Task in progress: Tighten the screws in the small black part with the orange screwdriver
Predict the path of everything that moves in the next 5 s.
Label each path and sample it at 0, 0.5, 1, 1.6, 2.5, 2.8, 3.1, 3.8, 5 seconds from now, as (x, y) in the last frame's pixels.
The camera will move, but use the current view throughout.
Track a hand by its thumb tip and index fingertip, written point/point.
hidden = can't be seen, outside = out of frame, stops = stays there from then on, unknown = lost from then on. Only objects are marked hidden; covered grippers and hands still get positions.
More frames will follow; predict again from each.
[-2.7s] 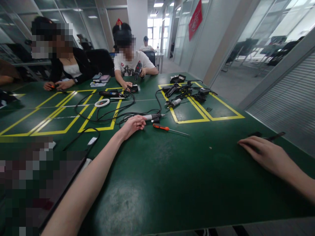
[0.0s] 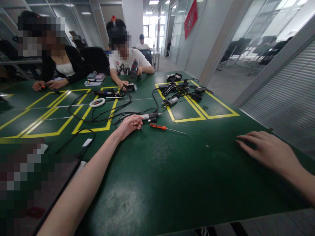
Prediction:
right hand: (240, 142)/(239, 141) (239, 143)/(238, 143) (254, 142)/(252, 140) (270, 139)/(274, 140) (268, 139)/(270, 140) (267, 138)/(270, 142) (267, 138)/(265, 136) (263, 138)/(259, 136) (259, 137)/(262, 138)

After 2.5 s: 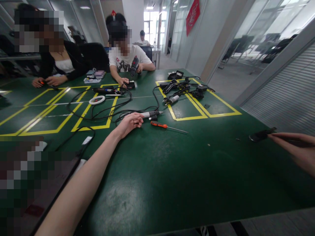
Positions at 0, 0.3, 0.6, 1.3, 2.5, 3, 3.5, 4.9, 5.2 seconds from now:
right hand: (270, 138)/(272, 139) (269, 136)/(272, 140) (269, 137)/(267, 135) (264, 137)/(260, 135) (261, 136)/(263, 137) (260, 141)/(263, 143) (261, 139)/(264, 143) unknown

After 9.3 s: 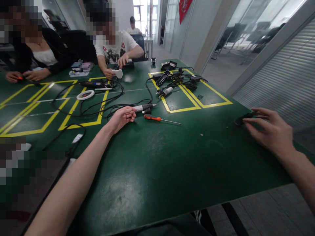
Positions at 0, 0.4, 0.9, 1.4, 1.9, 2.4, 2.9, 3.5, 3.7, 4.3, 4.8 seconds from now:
right hand: (244, 123)/(243, 122) (242, 122)/(243, 123) (240, 122)/(247, 110) (232, 124)/(245, 107) (232, 124)/(245, 108) (237, 126)/(236, 123) (229, 130)/(226, 132) (235, 130)/(236, 129) (237, 130)/(238, 128) (246, 122)/(243, 122) (241, 124)/(239, 122)

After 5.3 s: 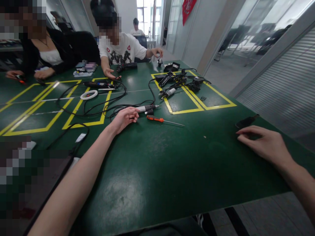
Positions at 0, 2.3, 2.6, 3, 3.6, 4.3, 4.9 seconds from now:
right hand: (236, 135)/(236, 135) (245, 124)/(240, 127) (244, 124)/(241, 126) (244, 124)/(240, 126) (244, 124)/(239, 126) (243, 122)/(240, 123) (245, 123)/(240, 121)

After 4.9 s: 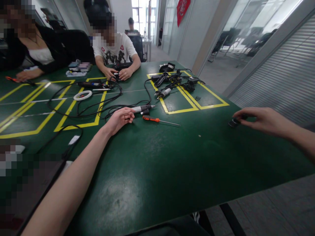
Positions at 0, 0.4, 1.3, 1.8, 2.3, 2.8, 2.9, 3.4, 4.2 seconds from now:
right hand: (237, 121)/(233, 120) (237, 120)/(230, 120) (237, 121)/(228, 119) (234, 123)/(227, 117) (236, 120)/(237, 112) (230, 122)/(235, 118) (233, 120)/(236, 120) (231, 121)/(234, 118) (229, 127)/(232, 119)

